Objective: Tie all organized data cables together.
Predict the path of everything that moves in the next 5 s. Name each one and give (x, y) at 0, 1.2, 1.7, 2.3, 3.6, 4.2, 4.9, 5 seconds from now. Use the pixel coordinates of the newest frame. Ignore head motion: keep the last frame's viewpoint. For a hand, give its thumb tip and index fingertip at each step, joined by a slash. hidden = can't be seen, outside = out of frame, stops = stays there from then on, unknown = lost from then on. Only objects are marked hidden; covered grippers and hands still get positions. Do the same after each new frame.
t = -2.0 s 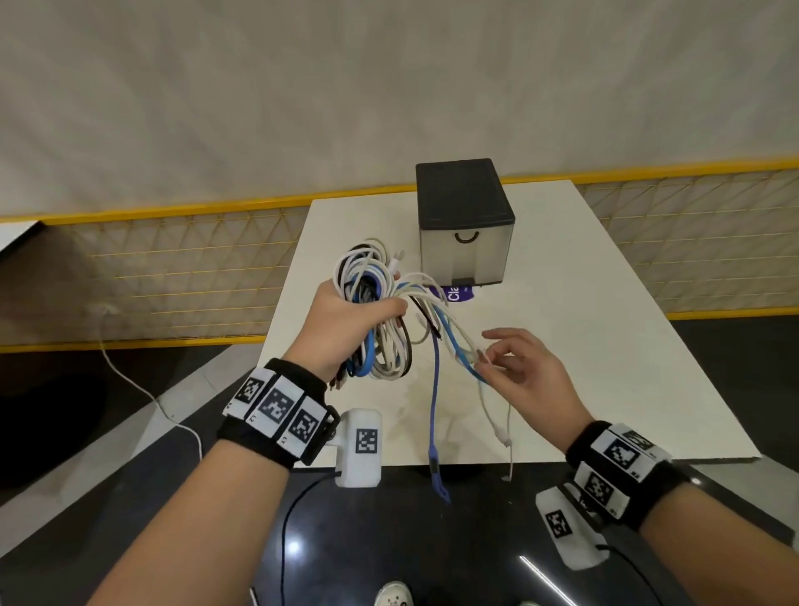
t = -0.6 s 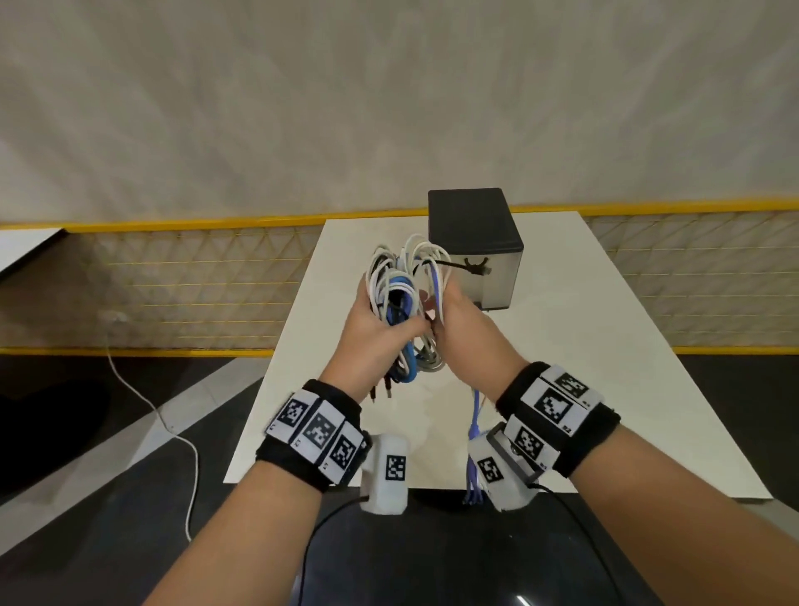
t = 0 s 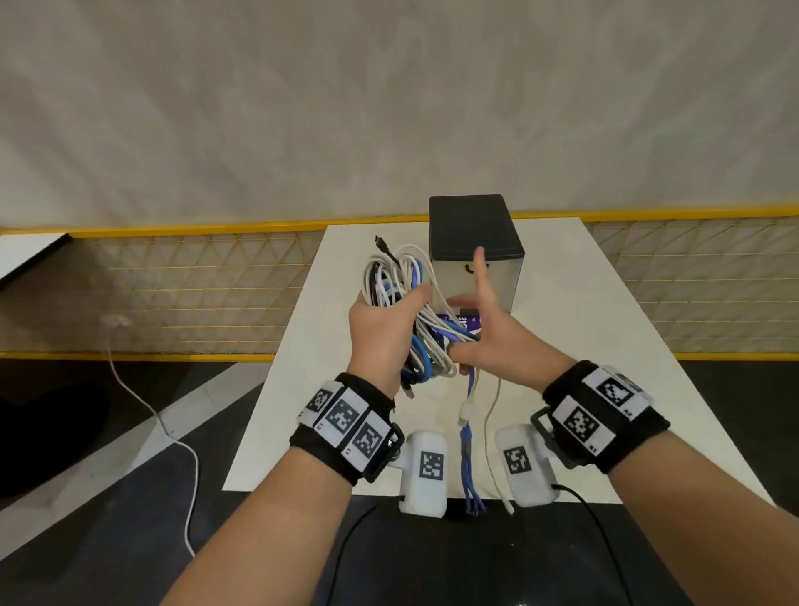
bundle of white, blue and black data cables: (407, 310) (398, 302) (378, 288) (366, 312) (431, 353) (434, 351) (409, 331) (404, 331)
left hand: (429, 289)/(413, 286) (425, 275)/(405, 268) (399, 268)/(377, 264) (386, 300)/(371, 278) (462, 327)/(445, 312) (462, 327)/(452, 321) (431, 316)/(436, 301) (424, 315)/(425, 299)
right hand: (441, 351)/(467, 250) (434, 351)/(403, 291) (439, 315)/(391, 367) (442, 324)/(433, 345) (479, 287)/(424, 309) (478, 280)/(431, 296) (426, 350)/(411, 325) (441, 342)/(427, 337)

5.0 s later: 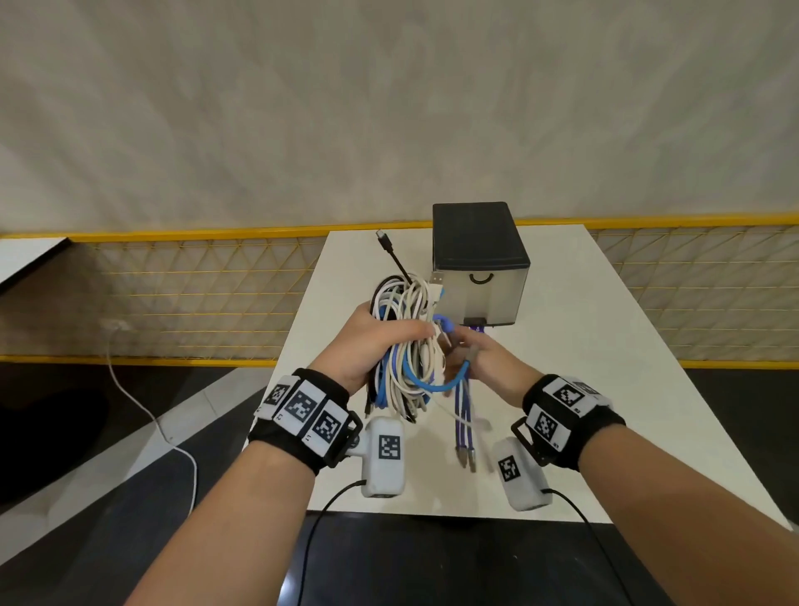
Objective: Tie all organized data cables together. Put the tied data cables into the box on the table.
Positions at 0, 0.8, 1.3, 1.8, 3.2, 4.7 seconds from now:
bundle of white, blue and black data cables: (408, 346) (394, 325) (415, 354) (420, 352) (424, 346) (416, 227)
translucent box drawer with black handle: (481, 296) (481, 296) (481, 296) (481, 296) (481, 296) (487, 314)
left hand: (430, 331)/(431, 314) (415, 304)/(400, 288) (447, 336)/(423, 313) (445, 340)/(433, 322) (443, 324)/(429, 313) (421, 207)/(404, 212)
right hand: (447, 356)/(432, 351) (444, 340)/(440, 358) (460, 292)/(449, 305) (443, 296)/(414, 296) (458, 358)/(428, 330) (500, 300)/(493, 307)

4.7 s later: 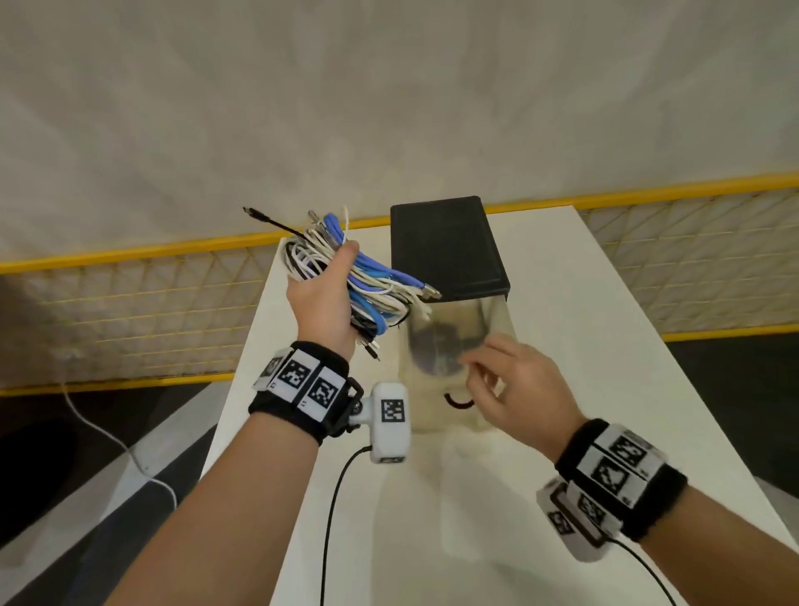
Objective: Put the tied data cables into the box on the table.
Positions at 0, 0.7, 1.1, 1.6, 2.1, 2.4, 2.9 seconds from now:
bundle of white, blue and black data cables: (350, 275) (459, 352) (463, 360) (461, 367) (456, 337) (444, 312) hidden
translucent box drawer with black handle: (454, 381) (485, 392) (477, 395) (466, 399) (462, 373) (449, 344) (450, 325)
left hand: (355, 246)/(337, 248) (489, 331)/(457, 330) (448, 346)/(446, 353) (458, 327)/(442, 361) (441, 285)/(444, 286) (421, 300)/(431, 281) (409, 305)/(431, 272)
right hand: (469, 370)/(461, 372) (497, 399)/(498, 394) (448, 395)/(448, 339) (482, 417)/(466, 410) (478, 366)/(458, 364) (473, 327)/(470, 319) (467, 301)/(459, 275)

